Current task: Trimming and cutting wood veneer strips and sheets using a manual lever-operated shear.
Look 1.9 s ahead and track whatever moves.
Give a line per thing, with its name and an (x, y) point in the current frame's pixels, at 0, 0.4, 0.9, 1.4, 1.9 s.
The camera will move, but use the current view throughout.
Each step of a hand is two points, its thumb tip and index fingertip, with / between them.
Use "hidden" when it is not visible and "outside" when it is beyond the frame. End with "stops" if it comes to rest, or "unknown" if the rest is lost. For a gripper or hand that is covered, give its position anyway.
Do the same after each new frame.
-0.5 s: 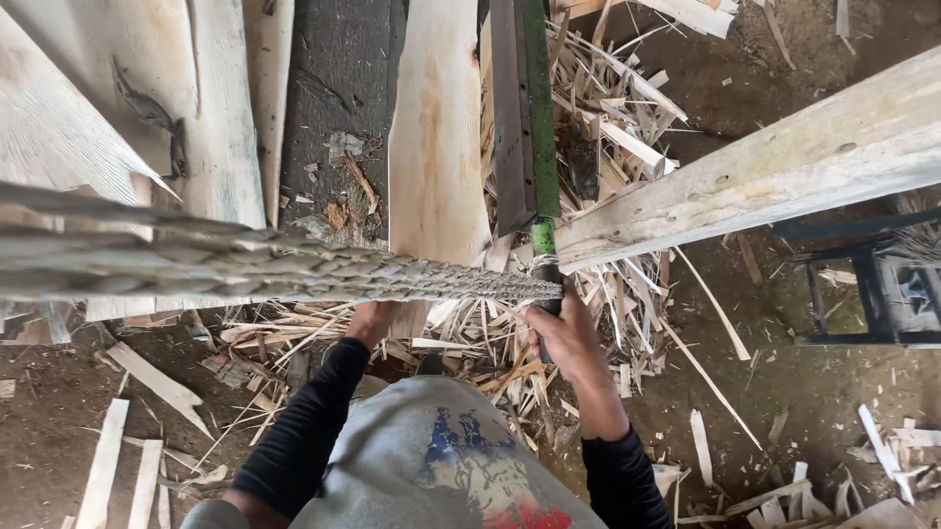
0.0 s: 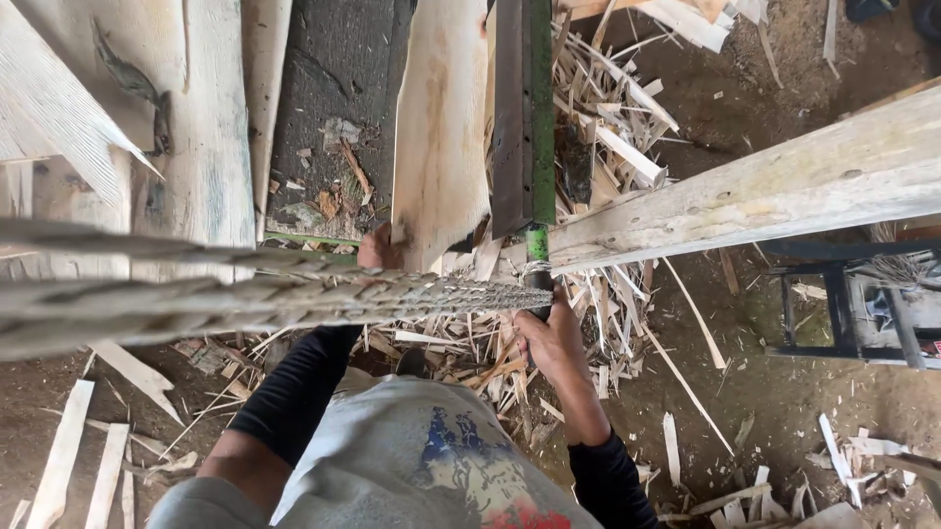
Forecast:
long pale wood veneer strip: (441, 125) (443, 121) (437, 135) (438, 122) (460, 159)
green shear lever with blade: (526, 140) (512, 145) (495, 148) (520, 128) (545, 133)
left hand: (403, 251)/(404, 232) (410, 249)/(407, 231) (409, 253)/(401, 235) (400, 253)/(394, 224) (401, 299)/(395, 269)
right hand: (517, 314)/(536, 283) (502, 316)/(521, 290) (478, 319)/(497, 299) (507, 327)/(517, 309) (517, 329)/(530, 305)

